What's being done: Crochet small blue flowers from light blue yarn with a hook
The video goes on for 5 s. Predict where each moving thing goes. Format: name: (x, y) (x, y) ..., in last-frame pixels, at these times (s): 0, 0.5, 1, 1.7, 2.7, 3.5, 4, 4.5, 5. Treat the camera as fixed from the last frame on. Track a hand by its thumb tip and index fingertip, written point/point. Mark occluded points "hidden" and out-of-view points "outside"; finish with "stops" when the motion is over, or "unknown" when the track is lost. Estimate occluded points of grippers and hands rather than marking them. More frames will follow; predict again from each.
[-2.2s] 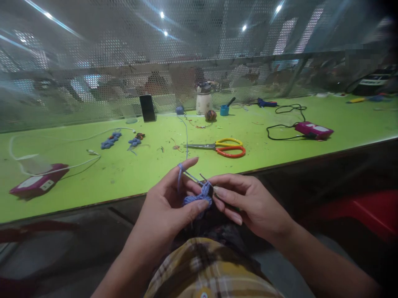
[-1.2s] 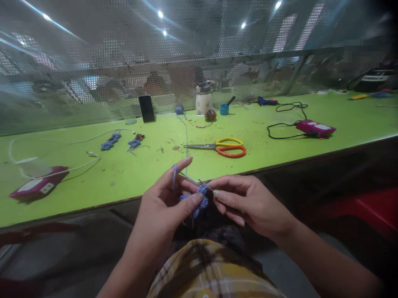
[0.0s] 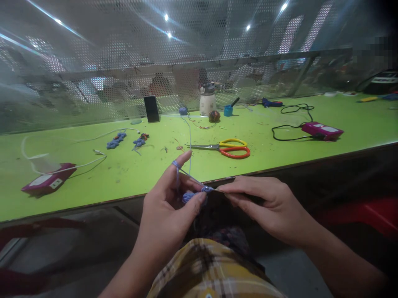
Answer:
light blue crochet flower piece with working yarn: (195, 196) (197, 196) (195, 197) (202, 198) (203, 200) (202, 200) (203, 201) (197, 193) (205, 198)
thin metal crochet hook: (216, 190) (215, 190) (215, 191) (213, 183) (213, 185) (213, 185) (213, 186) (208, 185) (214, 181)
left hand: (210, 190)/(189, 152) (209, 190)/(190, 152) (209, 190)/(185, 150) (212, 191)/(187, 153) (213, 196)/(180, 151) (210, 194)/(184, 155) (212, 195)/(184, 156) (210, 194)/(202, 156) (212, 195)/(201, 161)
right hand: (230, 196)/(216, 195) (234, 197)/(216, 193) (231, 198)/(213, 196) (216, 190)/(209, 188) (216, 191)/(204, 183) (216, 191)/(208, 187) (215, 192)/(202, 182) (207, 188)/(206, 187) (217, 186)/(207, 173)

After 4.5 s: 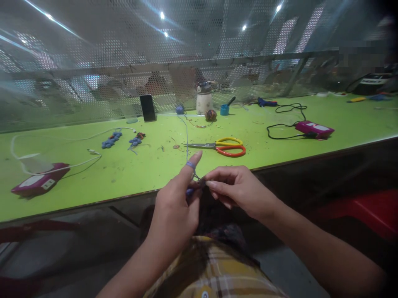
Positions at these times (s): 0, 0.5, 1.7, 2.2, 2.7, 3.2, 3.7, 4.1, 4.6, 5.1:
light blue crochet flower piece with working yarn: (193, 190) (201, 195) (199, 195) (201, 178) (195, 189) (196, 193) (198, 189) (194, 188) (195, 188) (198, 191)
thin metal crochet hook: (205, 182) (210, 178) (209, 189) (209, 170) (213, 178) (211, 186) (212, 185) (210, 184) (206, 183) (205, 182)
left hand: (206, 191)/(198, 154) (208, 191)/(197, 159) (206, 191)/(207, 168) (207, 175)/(197, 147) (205, 186)/(205, 164) (202, 192)/(199, 177) (205, 186)/(197, 151) (201, 184)/(200, 154) (201, 182)/(195, 162) (201, 185)/(203, 162)
right hand: (203, 185)/(202, 185) (213, 183)/(203, 170) (238, 190)/(210, 192) (211, 180)/(204, 172) (232, 185)/(205, 182) (222, 191)/(202, 189) (215, 189)/(203, 184) (211, 189)/(203, 185) (207, 183)/(203, 181) (206, 184)/(200, 182)

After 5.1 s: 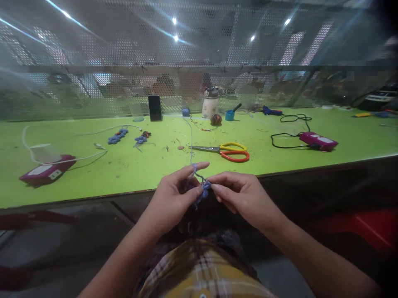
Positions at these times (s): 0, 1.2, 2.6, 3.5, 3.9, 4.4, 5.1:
light blue crochet flower piece with working yarn: (202, 192) (207, 194) (202, 196) (202, 196) (204, 201) (206, 203) (208, 200)
thin metal crochet hook: (210, 184) (212, 180) (211, 187) (219, 186) (226, 187) (218, 190) (215, 185)
left hand: (205, 187)/(208, 165) (211, 187)/(202, 161) (211, 190)/(204, 164) (210, 191)/(201, 162) (211, 194)/(203, 167) (212, 195)/(208, 175) (211, 193)/(205, 169)
right hand: (210, 186)/(204, 184) (215, 187)/(209, 182) (215, 193)/(205, 191) (223, 191)/(212, 177) (233, 191)/(216, 182) (221, 197)/(212, 186) (218, 191)/(209, 174)

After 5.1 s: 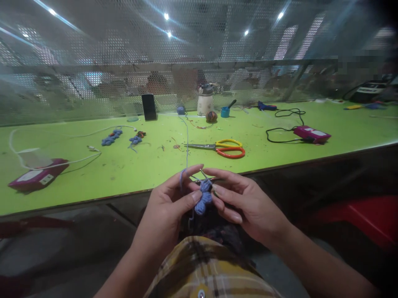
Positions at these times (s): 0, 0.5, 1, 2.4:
light blue crochet flower piece with working yarn: (203, 198) (201, 197) (204, 196) (203, 185)
left hand: (206, 191)/(200, 167) (202, 187)/(198, 166) (208, 190)/(202, 165) (202, 189)/(212, 170)
right hand: (213, 188)/(204, 171) (212, 189)/(204, 182) (214, 184)/(205, 183) (205, 183)/(200, 183)

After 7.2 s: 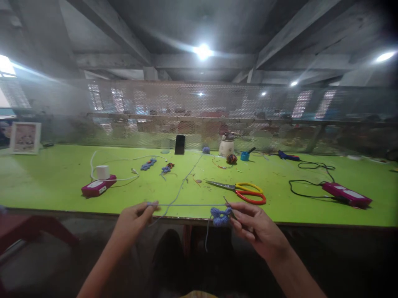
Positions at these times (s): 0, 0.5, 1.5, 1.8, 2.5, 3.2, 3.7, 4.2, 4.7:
light blue crochet flower piece with working yarn: (221, 216) (214, 210) (197, 223) (196, 219) (198, 229) (202, 233) (206, 237) (204, 235) (205, 229)
thin metal crochet hook: (230, 208) (224, 202) (207, 215) (206, 213) (208, 225) (216, 231) (219, 236) (213, 232) (210, 223)
left hand: (160, 209)/(157, 212) (182, 192)/(183, 188) (183, 197)/(190, 196) (206, 220)/(194, 192) (201, 223)/(193, 199) (207, 225)/(199, 199) (212, 228)/(204, 202) (210, 228)/(201, 202) (203, 234)/(204, 203)
right hand: (233, 212)/(227, 207) (228, 206)/(222, 199) (210, 219)/(204, 212) (208, 218)/(202, 213) (211, 231)/(204, 224) (224, 238)/(210, 230) (231, 240)/(212, 238) (233, 242)/(209, 236) (222, 238)/(205, 225)

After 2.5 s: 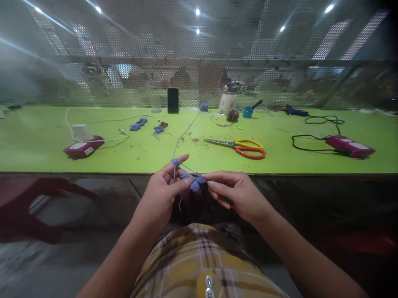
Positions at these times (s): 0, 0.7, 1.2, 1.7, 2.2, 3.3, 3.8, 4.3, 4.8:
light blue crochet flower piece with working yarn: (194, 184) (198, 187) (202, 190) (200, 188) (201, 184) (201, 183) (206, 185) (207, 185) (205, 192)
thin metal crochet hook: (205, 180) (213, 185) (216, 189) (210, 186) (207, 178) (213, 182) (220, 180) (218, 176) (216, 182)
left hand: (197, 179)/(188, 156) (204, 180)/(195, 156) (209, 182)/(201, 158) (206, 183)/(198, 159) (199, 187)/(200, 159) (205, 176)/(200, 156) (209, 182)/(201, 177) (209, 182)/(203, 166) (209, 192)/(200, 160)
right hand: (208, 185)/(201, 179) (221, 191)/(207, 184) (229, 192)/(209, 191) (230, 193)/(205, 189) (219, 190)/(202, 180) (234, 190)/(209, 182) (226, 188)/(211, 179) (221, 182)/(212, 172) (216, 188)/(203, 175)

